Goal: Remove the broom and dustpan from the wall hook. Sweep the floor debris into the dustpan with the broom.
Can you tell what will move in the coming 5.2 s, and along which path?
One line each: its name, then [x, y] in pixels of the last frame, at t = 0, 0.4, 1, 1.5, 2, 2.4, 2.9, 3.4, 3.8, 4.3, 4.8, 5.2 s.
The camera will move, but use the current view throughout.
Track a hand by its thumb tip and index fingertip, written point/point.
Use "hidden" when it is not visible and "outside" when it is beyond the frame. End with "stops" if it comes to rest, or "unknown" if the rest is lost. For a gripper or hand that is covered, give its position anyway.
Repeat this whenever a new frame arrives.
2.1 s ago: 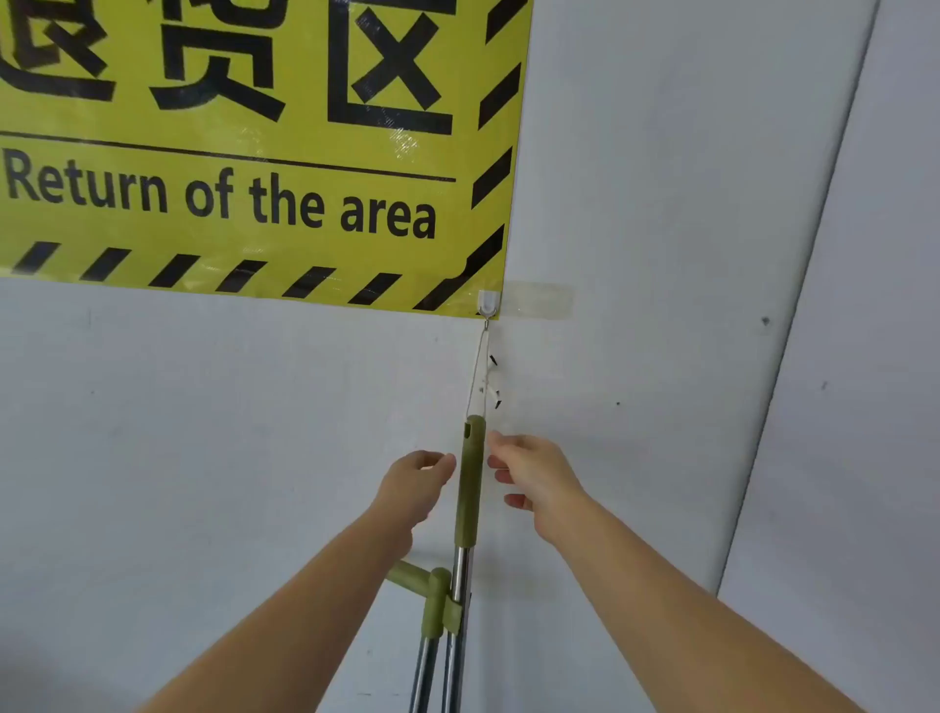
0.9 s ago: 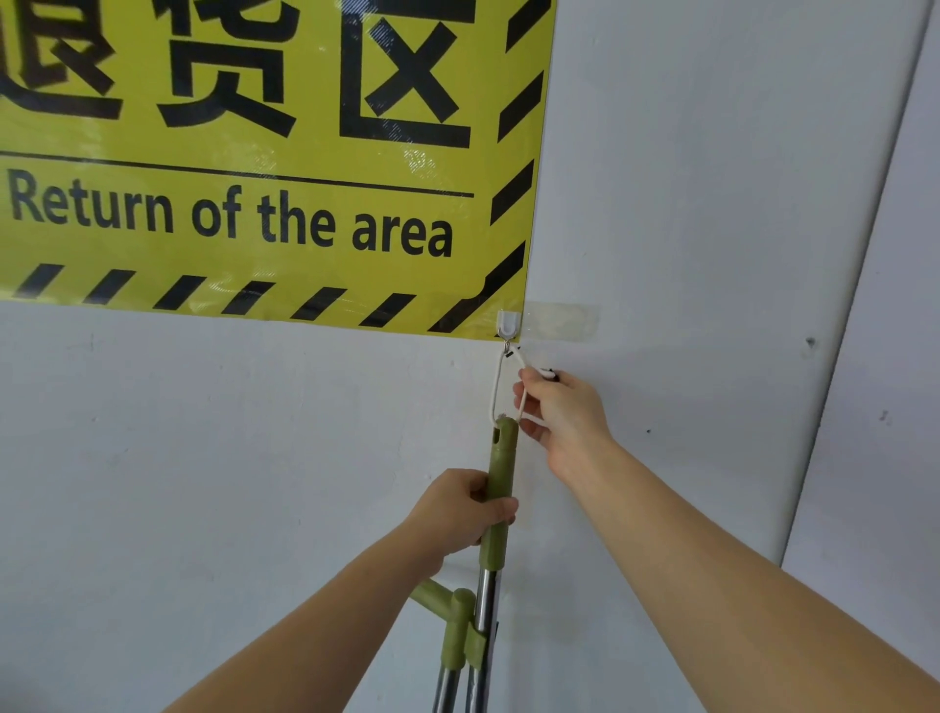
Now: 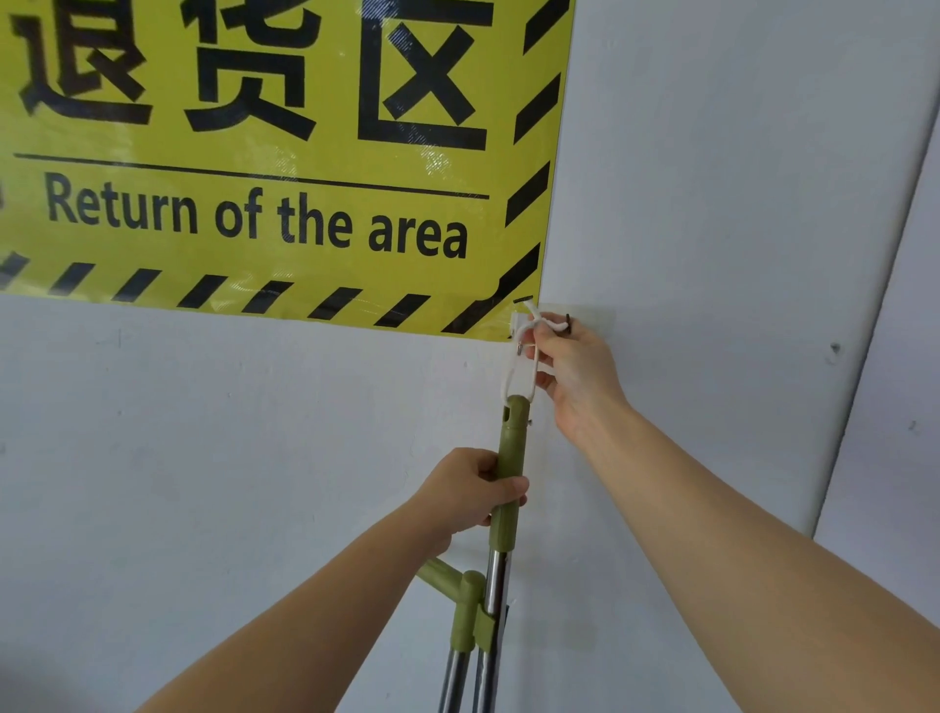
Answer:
green broom with metal shaft: [491, 654] [473, 711] outside outside outside hidden hidden hidden hidden hidden hidden hidden
green long-handled dustpan: [455, 679] outside outside outside outside outside hidden hidden hidden hidden hidden hidden
left hand: [522, 478]/[520, 476] [506, 515]/[505, 515] [495, 619]/[486, 628] outside outside outside unknown
right hand: [533, 326]/[523, 322] [520, 391]/[515, 421] [449, 694]/[444, 665] outside outside unknown

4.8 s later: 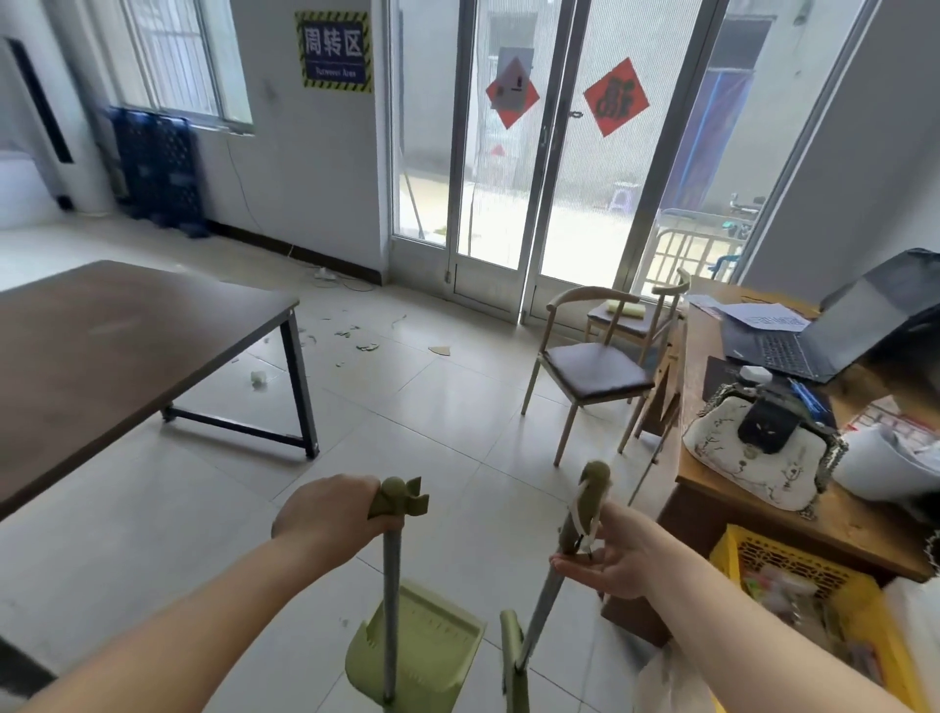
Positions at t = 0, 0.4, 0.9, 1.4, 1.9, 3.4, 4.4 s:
green broom with metal shaft: [540, 615] [498, 489] [461, 428] [468, 402] [487, 356] [446, 284] [459, 256]
green long-handled dustpan: [402, 635] [395, 539] [383, 461] [406, 431] [439, 384] [408, 296] [433, 263]
left hand: [403, 509]/[372, 512] [398, 439]/[370, 440] [388, 385]/[363, 385] [398, 366]/[378, 370] [424, 332]/[409, 335] [403, 268]/[390, 272] [420, 242]/[412, 245]
right hand: [562, 511]/[555, 537] [516, 432]/[511, 450] [480, 378]/[480, 387] [480, 356]/[480, 369] [489, 320]/[489, 330] [452, 265]/[450, 270] [457, 240]/[459, 247]

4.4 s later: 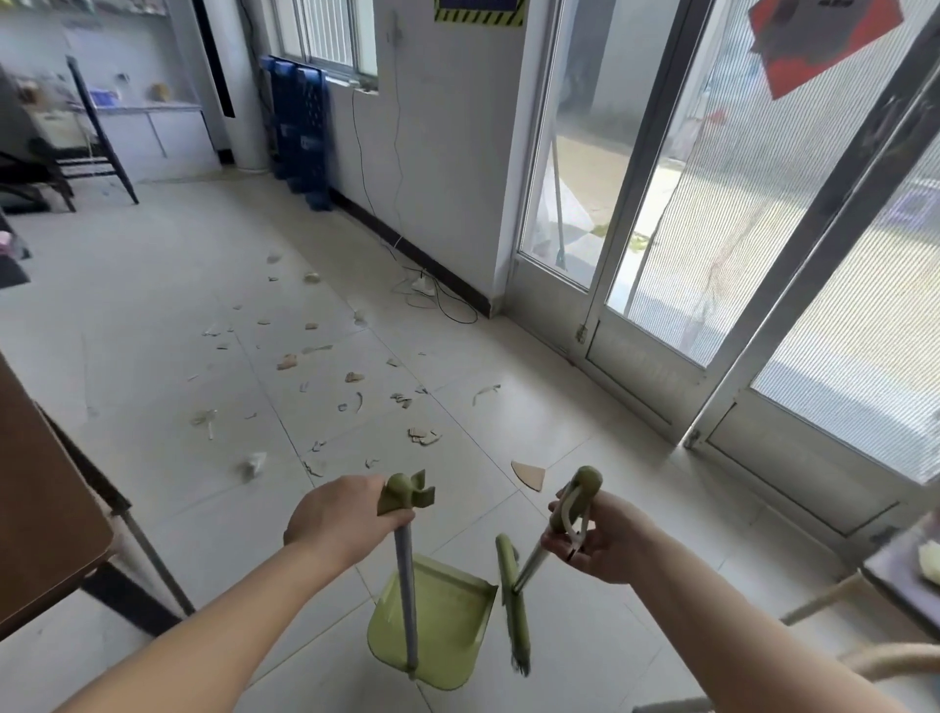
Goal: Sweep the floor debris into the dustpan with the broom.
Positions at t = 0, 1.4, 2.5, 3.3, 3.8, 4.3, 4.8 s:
green broom with metal shaft: [533, 563] [537, 403] [540, 373] [436, 346] [395, 354] [360, 342] [313, 337]
green long-handled dustpan: [423, 612] [442, 422] [462, 373] [390, 367] [355, 367] [335, 370] [308, 375]
large triangular cardboard scrap: [529, 475] [529, 475] [519, 372] [418, 348] [371, 359] [327, 346] [355, 419]
left hand: [415, 501]/[388, 506] [433, 383]/[415, 389] [447, 362]/[429, 369] [379, 360]/[361, 368] [345, 362]/[325, 371] [321, 361]/[302, 371] [292, 364]/[271, 376]
right hand: [546, 495]/[547, 513] [558, 381]/[561, 383] [540, 366]/[539, 360] [430, 346]/[437, 335] [391, 336]/[392, 347] [372, 339]/[368, 337] [333, 333]/[331, 331]

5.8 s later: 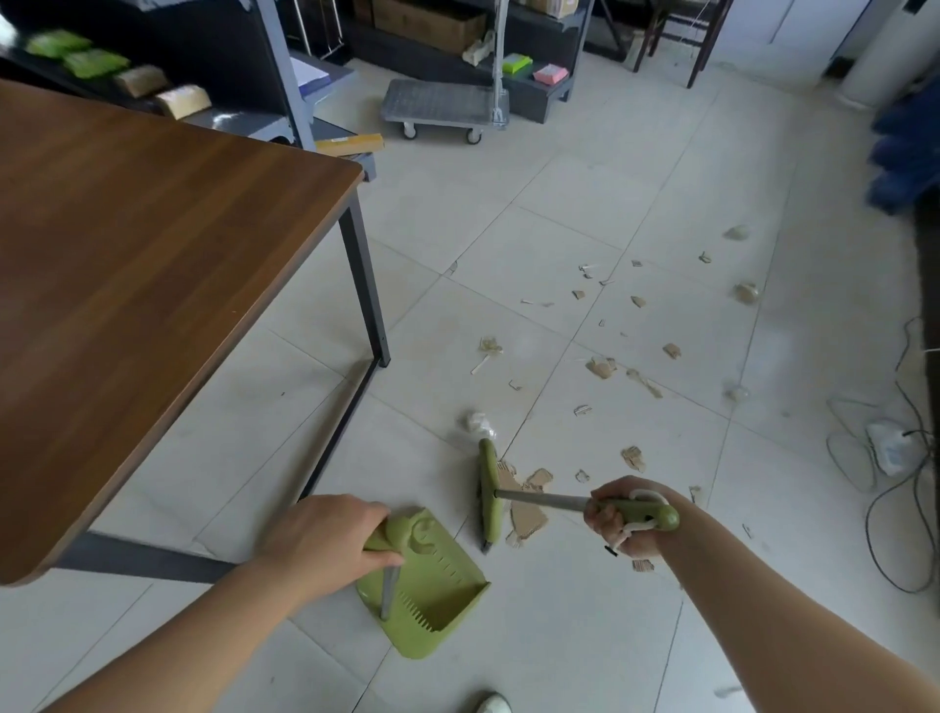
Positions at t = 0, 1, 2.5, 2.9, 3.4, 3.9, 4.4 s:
green broom with metal shaft: [543, 500] [494, 407] [524, 304] [477, 264] [534, 261] [609, 268] [581, 234]
green long-handled dustpan: [417, 585] [426, 511] [438, 349] [448, 309] [468, 290] [502, 276] [504, 240]
crumpled white tissue: [479, 425] [569, 437] stops
crumpled tape scrap with tail: [489, 348] [489, 348] [489, 348] [489, 348] [509, 248] [602, 255] [587, 381]
left hand: [410, 553]/[370, 538] [415, 463]/[379, 451] [433, 322]/[406, 314] [442, 285]/[422, 284] [466, 268]/[445, 268] [503, 251]/[480, 248] [504, 211]/[483, 206]
right hand: [591, 502]/[589, 507] [543, 418]/[545, 420] [563, 312]/[565, 308] [505, 271]/[508, 267] [568, 261]/[568, 254] [640, 267]/[639, 262] [611, 236]/[609, 232]

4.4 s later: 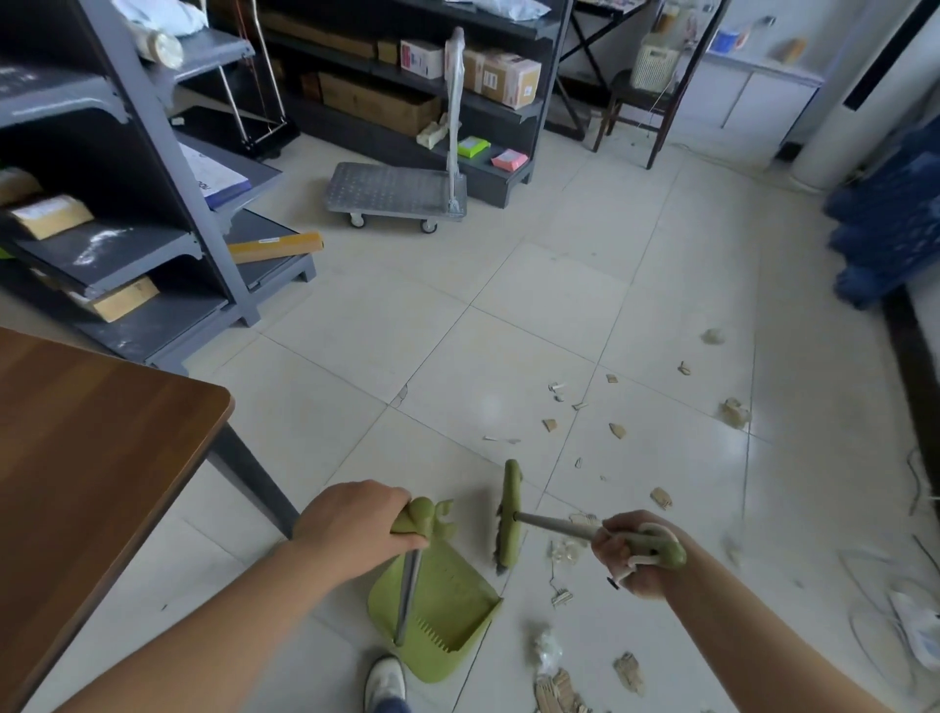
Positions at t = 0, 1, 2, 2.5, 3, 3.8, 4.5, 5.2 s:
green broom with metal shaft: [555, 525] [524, 405] [558, 334] [567, 316] [624, 347] [594, 283] [569, 262] [632, 310]
green long-handled dustpan: [430, 606] [393, 432] [482, 351] [505, 327] [523, 322] [514, 274] [498, 254] [532, 261]
left hand: [431, 536]/[398, 523] [409, 399]/[386, 393] [499, 323]/[477, 310] [513, 307]/[495, 296] [542, 297]/[523, 291] [533, 255]/[518, 246] [516, 238]/[502, 234] [555, 248]/[542, 240]
right hand: [601, 532]/[599, 538] [569, 406]/[568, 407] [593, 340]/[589, 336] [593, 323]/[593, 319] [660, 358]/[657, 344] [622, 296]/[620, 288] [597, 269]/[595, 261] [665, 315]/[661, 306]

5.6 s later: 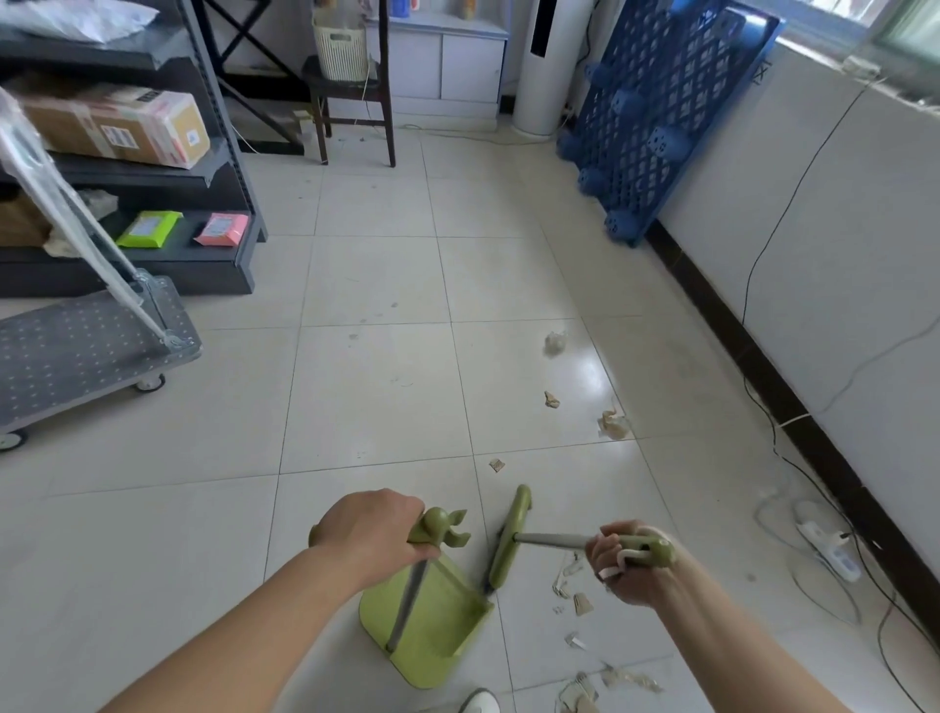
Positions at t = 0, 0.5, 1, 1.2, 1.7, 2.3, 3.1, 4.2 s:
green broom with metal shaft: [552, 540] [507, 421] [586, 435] [613, 449] [654, 463] [572, 335] [563, 294] [626, 288]
green long-handled dustpan: [421, 617] [450, 490] [488, 471] [503, 473] [517, 441] [477, 344] [473, 293] [530, 263]
left hand: [441, 543]/[407, 535] [452, 451]/[430, 446] [495, 430]/[470, 426] [514, 425]/[489, 420] [533, 395]/[511, 389] [487, 315]/[464, 308] [469, 273]/[449, 272] [533, 234]/[517, 233]
right hand: [596, 536]/[596, 537] [542, 431]/[544, 432] [626, 445]/[631, 440] [653, 459]/[657, 455] [691, 472]/[686, 473] [602, 349]/[601, 344] [590, 300]/[590, 292] [646, 292]/[652, 289]

